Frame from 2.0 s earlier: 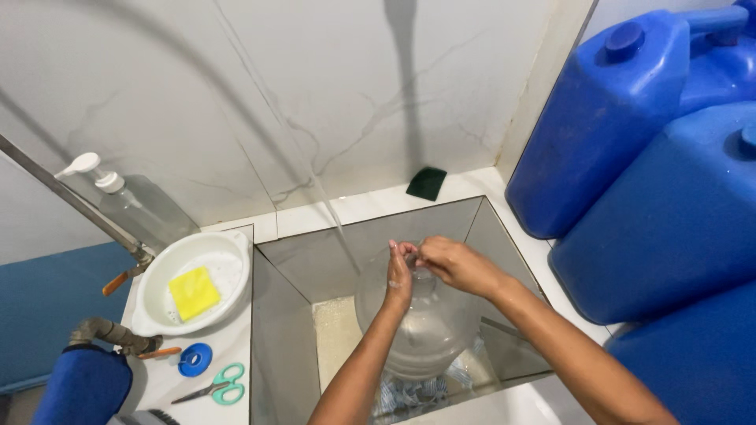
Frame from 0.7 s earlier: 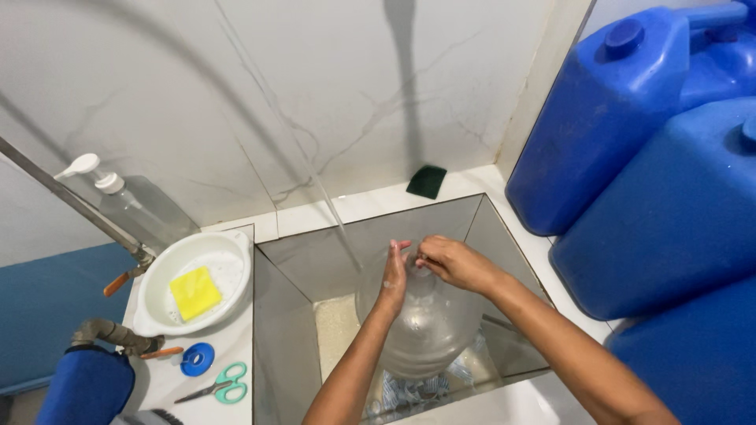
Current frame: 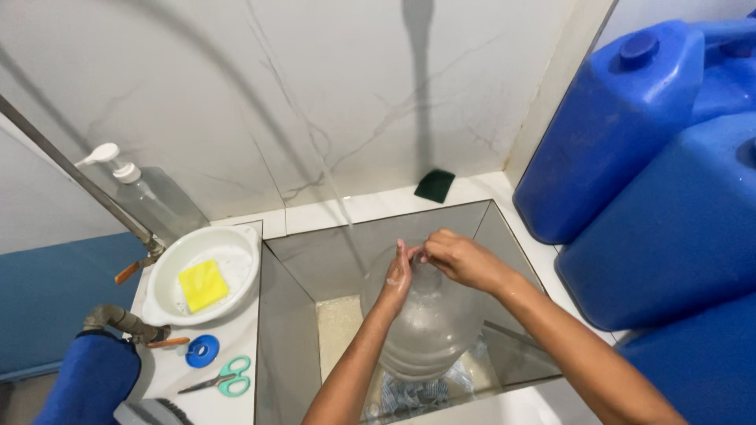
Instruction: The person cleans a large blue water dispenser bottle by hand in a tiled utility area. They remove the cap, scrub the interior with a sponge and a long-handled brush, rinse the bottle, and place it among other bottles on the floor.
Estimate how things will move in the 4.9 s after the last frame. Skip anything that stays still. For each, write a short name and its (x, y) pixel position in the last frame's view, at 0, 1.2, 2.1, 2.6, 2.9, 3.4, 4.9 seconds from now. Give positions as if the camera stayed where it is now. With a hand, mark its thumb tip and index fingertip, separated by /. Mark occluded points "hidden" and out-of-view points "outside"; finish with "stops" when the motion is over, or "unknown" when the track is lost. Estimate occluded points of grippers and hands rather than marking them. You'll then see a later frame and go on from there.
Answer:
large clear water bottle: (425, 316) (422, 313) (424, 315) (425, 316) (424, 317) (430, 328) (439, 328)
red and white toothbrush: (424, 259) (417, 256) (434, 256) (422, 258) (438, 262) (442, 287) (479, 310)
left hand: (396, 237)/(420, 249) (392, 237)/(415, 245) (401, 241)/(431, 250) (407, 241)/(439, 253) (403, 239)/(440, 254) (443, 269)/(460, 272) (444, 279)/(451, 266)
right hand: (428, 259)/(430, 252) (417, 258)/(426, 254) (432, 236)/(443, 251) (436, 269)/(436, 270) (442, 253)/(435, 262) (435, 289)/(439, 282) (489, 300)/(493, 321)

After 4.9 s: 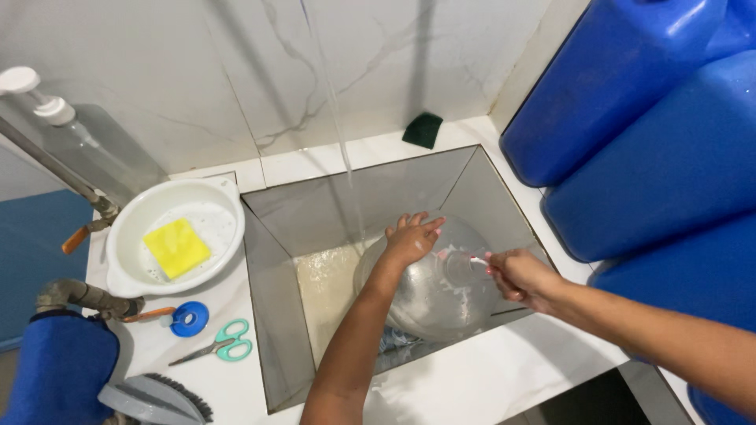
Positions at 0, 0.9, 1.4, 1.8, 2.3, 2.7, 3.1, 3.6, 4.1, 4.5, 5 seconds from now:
large clear water bottle: (432, 281) (434, 274) (433, 287) (425, 288) (417, 280) (414, 275) (408, 271) (369, 267) (389, 259) stops
red and white toothbrush: (482, 261) (489, 252) (468, 268) (450, 278) (465, 260) (472, 256) (392, 183) (212, 225) stops
left hand: (437, 232)/(443, 219) (437, 230)/(439, 215) (462, 224)/(471, 253) (439, 221)/(459, 255) (429, 221)/(457, 252) (459, 262)/(455, 246) (406, 249)/(401, 227) (318, 235)/(324, 218) (348, 181)/(352, 177) (343, 182)/(351, 181) (338, 199)/(334, 191)
right hand: (489, 250)/(495, 270) (502, 245)/(499, 263) (470, 257)/(478, 279) (453, 282)/(470, 287) (471, 250)/(469, 270) (479, 251)/(475, 268) (438, 199)/(438, 187) (285, 165)/(283, 174) (339, 159)/(338, 172) (337, 170)/(342, 171) (343, 158)/(345, 172)

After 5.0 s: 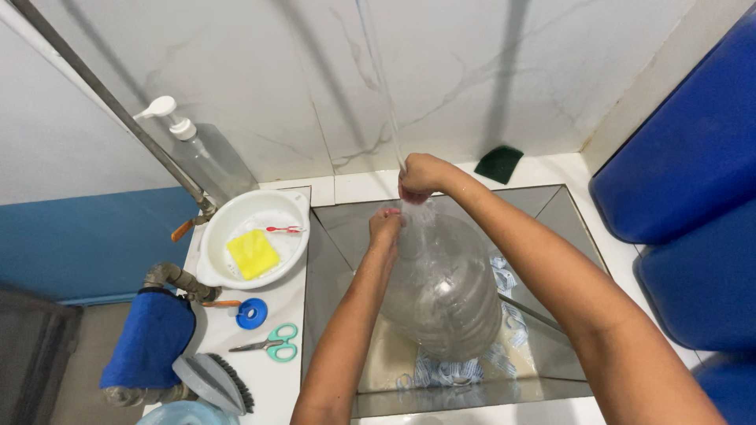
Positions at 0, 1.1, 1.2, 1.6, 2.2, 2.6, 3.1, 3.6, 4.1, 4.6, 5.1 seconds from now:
large clear water bottle: (441, 287) (553, 261) (571, 288) (487, 316) (475, 321) (467, 318) (467, 276) (478, 320) (441, 345) (414, 330) (416, 341)
long metal brush with red grip: (532, 314) (532, 314) (532, 314) (532, 314) (532, 314) (532, 314) (532, 314) (532, 314) (532, 314) (557, 327) (641, 315)
left hand: (401, 221)/(399, 212) (401, 264)/(420, 275) (398, 268)/(412, 273) (334, 269)/(350, 263) (330, 269)/(337, 257) (327, 260)/(333, 253) (325, 266)/(347, 266) (328, 286)/(354, 278) (449, 296)/(429, 253) (415, 298)/(386, 267) (419, 265)/(417, 242)
right hand: (408, 184)/(409, 198) (747, 121)/outside outside (693, 210)/(686, 219) (638, 250)/(630, 248) (623, 247)/(615, 254) (640, 261)/(623, 265) (655, 238)/(652, 242) (411, 278)/(420, 254) (558, 329)/(555, 322) (720, 367)/(701, 335)

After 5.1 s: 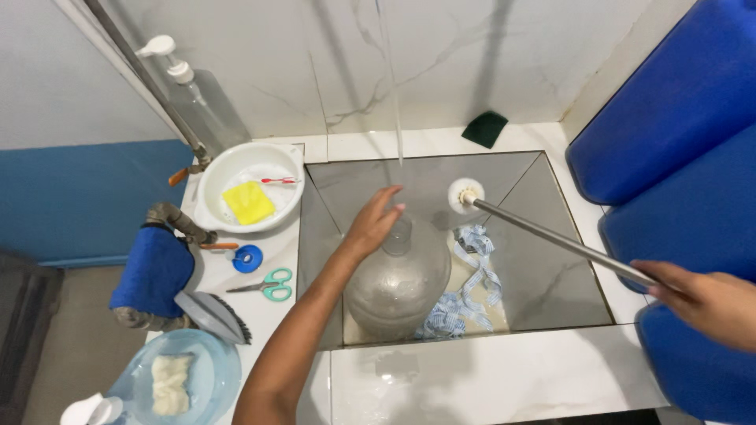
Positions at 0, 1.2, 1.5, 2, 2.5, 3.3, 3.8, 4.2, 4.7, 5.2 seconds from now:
large clear water bottle: (396, 277) (386, 273) (384, 277) (390, 283) (398, 282) (461, 323) (494, 340) (532, 346) (542, 376) (600, 411)
long metal brush with red grip: (597, 256) (544, 178) (542, 197) (478, 215) (527, 249) outside outside outside outside outside
left hand: (400, 208)/(399, 188) (429, 190)/(428, 217) (430, 202)/(425, 227) (413, 224)/(415, 218) (441, 257)/(419, 227) outside outside outside outside outside
right hand: (658, 296)/(645, 273) (604, 190)/(579, 179) (575, 203)/(551, 189) (474, 218)/(477, 221) (516, 259)/(521, 259) outside outside outside outside outside

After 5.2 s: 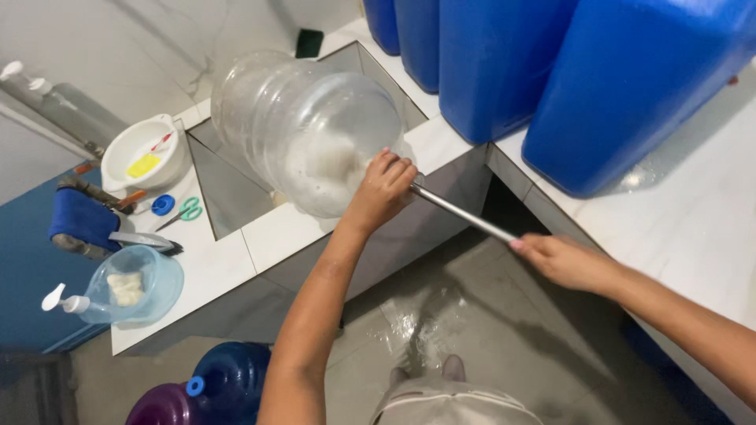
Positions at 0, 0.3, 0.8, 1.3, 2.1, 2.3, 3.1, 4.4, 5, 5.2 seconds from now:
large clear water bottle: (310, 132) (302, 130) (289, 151) (297, 148) (294, 137) (303, 138) (291, 139) (290, 150) (283, 161) (288, 156)
long metal brush with red grip: (496, 233) (503, 256) (483, 255) (477, 266) (495, 240) (489, 272) (480, 242) (445, 226) (499, 223) (448, 214)
left hand: (406, 191)/(412, 174) (397, 188)/(410, 166) (376, 213)/(392, 186) (387, 203)/(395, 177) (395, 196)/(409, 180) (392, 202)/(407, 183) (388, 190)/(410, 170) (392, 198)/(395, 188) (417, 198)/(422, 184) (415, 209)/(422, 190)
right hand: (515, 242)/(528, 254) (501, 240)/(517, 270) (480, 248)/(503, 272) (484, 258)/(500, 288) (511, 258)/(518, 272) (495, 266)/(508, 294) (501, 240)/(507, 264) (451, 232)/(467, 248) (507, 245)/(511, 225) (474, 240)/(462, 211)

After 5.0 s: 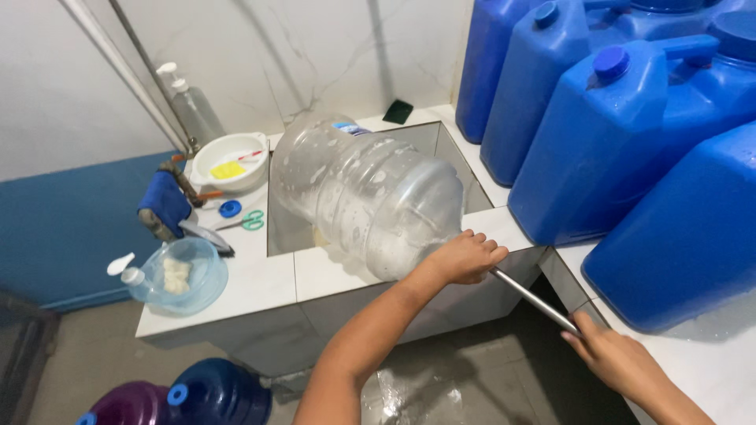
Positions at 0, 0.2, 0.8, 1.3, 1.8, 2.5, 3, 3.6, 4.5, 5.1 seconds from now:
large clear water bottle: (369, 195) (377, 192) (378, 191) (373, 189) (381, 188) (386, 181) (403, 183) (359, 181) (356, 186) (350, 175)
long metal brush with red grip: (555, 314) (510, 289) (466, 274) (465, 262) (486, 258) (497, 280) (486, 290) (504, 279) (457, 258) (515, 284)
left hand: (483, 265)/(493, 254) (479, 275)/(494, 260) (462, 275)/(473, 262) (468, 272)/(477, 257) (469, 272)/(484, 250) (460, 264)/(477, 249) (456, 261)/(471, 248) (436, 237)/(447, 230) (434, 256)/(450, 243) (429, 232)/(447, 216)
right hand: (561, 339)/(566, 319) (531, 324)/(524, 291) (480, 297)/(488, 294) (484, 281)/(485, 279) (506, 283)/(506, 263) (538, 325)/(555, 349) (528, 328)/(540, 364) (521, 309)/(543, 332) (484, 292)/(502, 307) (570, 350)/(579, 355)

